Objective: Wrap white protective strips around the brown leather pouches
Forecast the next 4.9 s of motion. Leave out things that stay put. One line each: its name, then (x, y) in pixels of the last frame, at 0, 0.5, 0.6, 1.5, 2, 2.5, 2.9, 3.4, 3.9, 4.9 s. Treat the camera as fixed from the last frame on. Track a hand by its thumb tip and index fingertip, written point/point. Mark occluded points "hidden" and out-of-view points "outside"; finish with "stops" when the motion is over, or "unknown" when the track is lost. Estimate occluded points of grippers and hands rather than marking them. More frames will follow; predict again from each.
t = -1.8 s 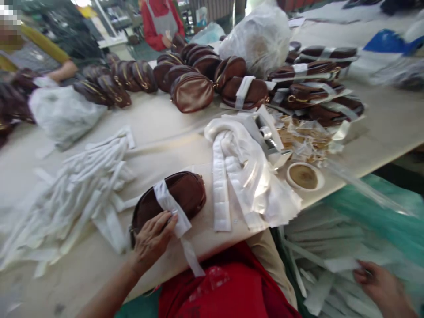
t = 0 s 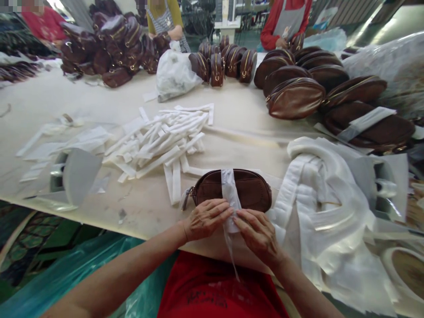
wide white protective wrap: (231, 198) (229, 198) (230, 197) (230, 197) (231, 199) (231, 203) (231, 204) (231, 203) (229, 196) (228, 185)
left hand: (223, 219)/(233, 212) (224, 220)/(234, 216) (224, 220)/(234, 216) (234, 219)/(237, 210) (235, 222)/(237, 210) (233, 220)/(238, 212) (234, 219)/(237, 212) (232, 220)/(237, 214) (227, 224)/(237, 223) (234, 207)/(236, 203)
right hand: (242, 224)/(232, 219) (240, 225)/(233, 213) (241, 225)/(232, 214) (242, 228)/(232, 220) (243, 270)/(230, 249) (245, 269)/(232, 259) (241, 285)/(228, 274) (239, 273)/(227, 267) (240, 230)/(228, 231) (231, 188)/(233, 192)

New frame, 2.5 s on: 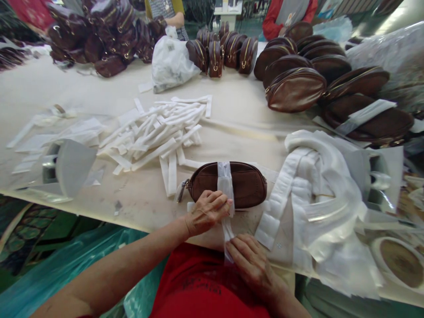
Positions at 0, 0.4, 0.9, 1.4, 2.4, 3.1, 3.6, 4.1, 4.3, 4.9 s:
wide white protective wrap: (226, 194) (226, 195) (226, 195) (224, 187) (224, 177) (226, 180) (226, 185) stops
left hand: (228, 211)/(232, 203) (229, 210)/(232, 203) (227, 211)/(232, 205) (222, 215)/(232, 214) (229, 198)/(232, 195) stops
right hand: (238, 257)/(225, 248) (233, 271)/(221, 262) (231, 261)/(220, 256) (233, 219)/(222, 220) (227, 180)/(228, 184) (226, 172)/(230, 178) (362, 194)/(364, 193) unknown

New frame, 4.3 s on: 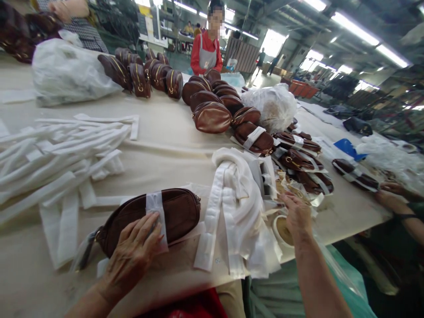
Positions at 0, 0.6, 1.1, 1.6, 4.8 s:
right hand: (281, 197)/(281, 199) (282, 222)/(283, 223) (187, 229)/(189, 234) (156, 207)/(158, 209) (224, 118)/(222, 110)

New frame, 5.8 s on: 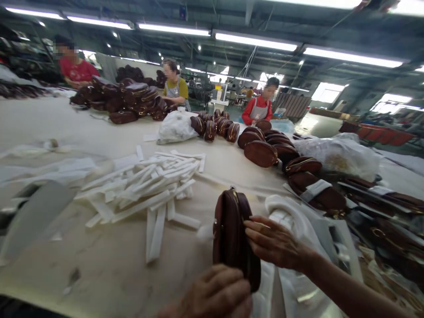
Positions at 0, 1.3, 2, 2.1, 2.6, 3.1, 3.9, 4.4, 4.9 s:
brown leather pouch: (235, 240) (220, 265) (205, 264) (206, 264) (212, 263) (222, 266) (210, 263) (216, 261) (224, 257)
narrow white foam strip: hidden hidden hidden (163, 198) (173, 193) (226, 251) (205, 251) (217, 249) (231, 244)
left hand: (229, 301)/(244, 287) (221, 259)/(218, 241) (177, 211)/(178, 212) (167, 205)/(168, 205) (167, 200)/(169, 200) (201, 252)/(213, 246) (220, 263)/(222, 243) (218, 258)/(223, 240) (217, 259)/(232, 242)
right hand: (252, 246)/(248, 247) (236, 258)/(238, 240) (231, 259)/(227, 245) (231, 260)/(227, 246) (234, 265)/(236, 244) (235, 264)/(250, 247) (232, 263)/(232, 253) (229, 259)/(228, 249) (232, 259)/(230, 247)

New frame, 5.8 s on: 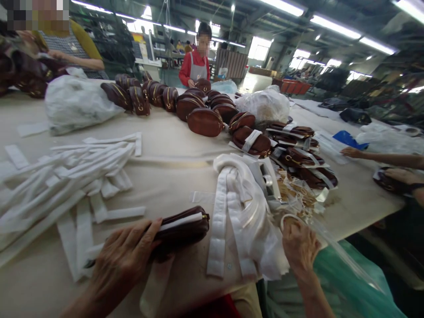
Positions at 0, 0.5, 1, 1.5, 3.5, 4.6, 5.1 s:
brown leather pouch: (162, 238) (160, 238) (151, 242) (148, 247) (157, 282) (165, 256) (165, 255)
narrow white foam strip: (169, 225) (159, 230) (155, 231) (137, 235) hidden hidden hidden
wide white protective strip: hidden (221, 185) (224, 184) (148, 208) (145, 209) (159, 206) (159, 203)
left hand: (154, 237)/(163, 219) (155, 237)/(160, 221) (154, 240)/(158, 222) (151, 243)/(153, 228) (149, 230)/(155, 220) (161, 221)/(164, 214) (163, 221)/(162, 218)
right hand: (286, 223)/(285, 226) (219, 185)/(224, 188) (226, 185)/(226, 193) (166, 218)/(159, 226) unknown

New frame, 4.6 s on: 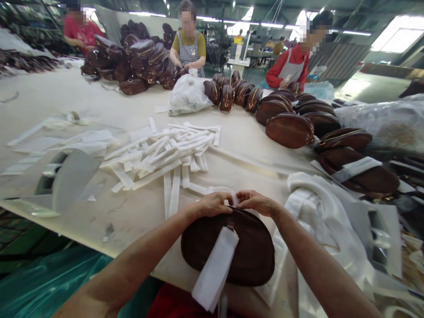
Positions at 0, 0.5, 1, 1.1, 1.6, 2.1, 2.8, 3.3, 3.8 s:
wide white protective strip: (231, 198) (231, 195) (237, 206) (233, 210) (231, 218) (231, 221) (232, 240) (229, 241) (233, 241)
left hand: (230, 212)/(232, 207) (230, 213)/(228, 209) (229, 212)/(227, 212) (230, 211)/(226, 211) (224, 212)/(225, 210) (205, 251)/(225, 240) (221, 251)/(227, 252) (229, 245)/(228, 252) (232, 258)/(237, 255)
right hand: (238, 208)/(233, 202) (230, 203)/(237, 201) (231, 219)/(231, 219) (231, 226)/(229, 229) (231, 230)/(228, 233) (231, 231)/(229, 235) (238, 239)/(228, 235) (247, 240)/(229, 237) (244, 237)/(231, 238)

